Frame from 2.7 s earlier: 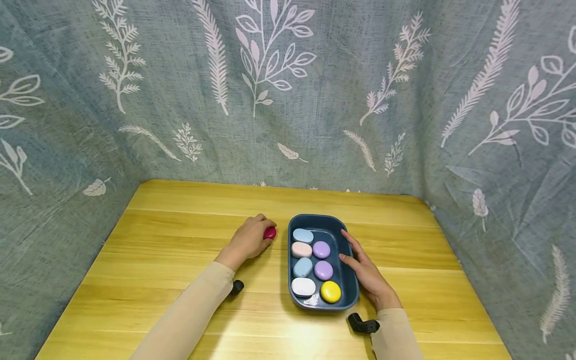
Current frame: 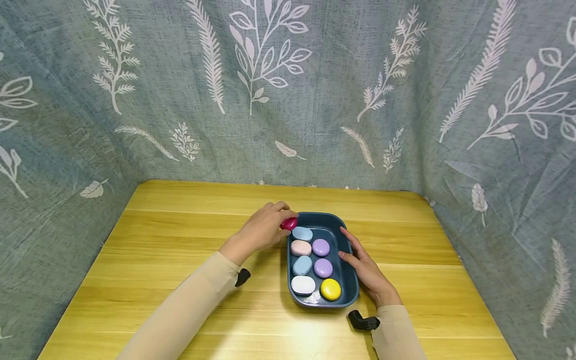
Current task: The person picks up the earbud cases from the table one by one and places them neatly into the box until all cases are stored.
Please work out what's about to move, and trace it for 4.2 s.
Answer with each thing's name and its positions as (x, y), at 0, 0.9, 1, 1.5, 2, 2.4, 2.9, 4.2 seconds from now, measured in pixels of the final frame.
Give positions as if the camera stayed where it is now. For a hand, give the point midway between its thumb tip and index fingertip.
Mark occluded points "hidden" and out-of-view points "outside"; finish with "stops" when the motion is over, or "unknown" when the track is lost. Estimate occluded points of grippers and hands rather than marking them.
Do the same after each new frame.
round magenta earbud case: (289, 224) (301, 230) (302, 231) (307, 235) (310, 238) (312, 239) (315, 239) (320, 237)
left hand: (300, 223) (312, 228) (313, 229) (319, 235) (320, 236) (322, 237) (325, 237) (328, 235)

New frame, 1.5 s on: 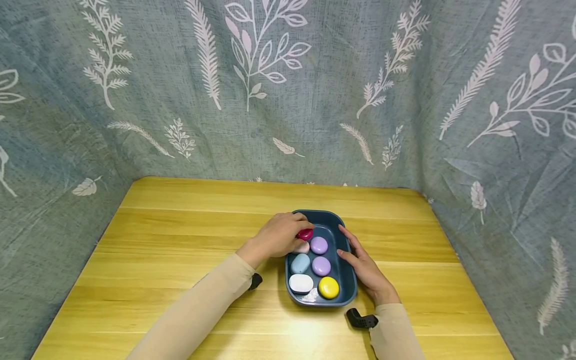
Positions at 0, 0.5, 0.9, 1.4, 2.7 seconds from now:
round magenta earbud case: (305, 234) (308, 236) (310, 237) (314, 237) (318, 236)

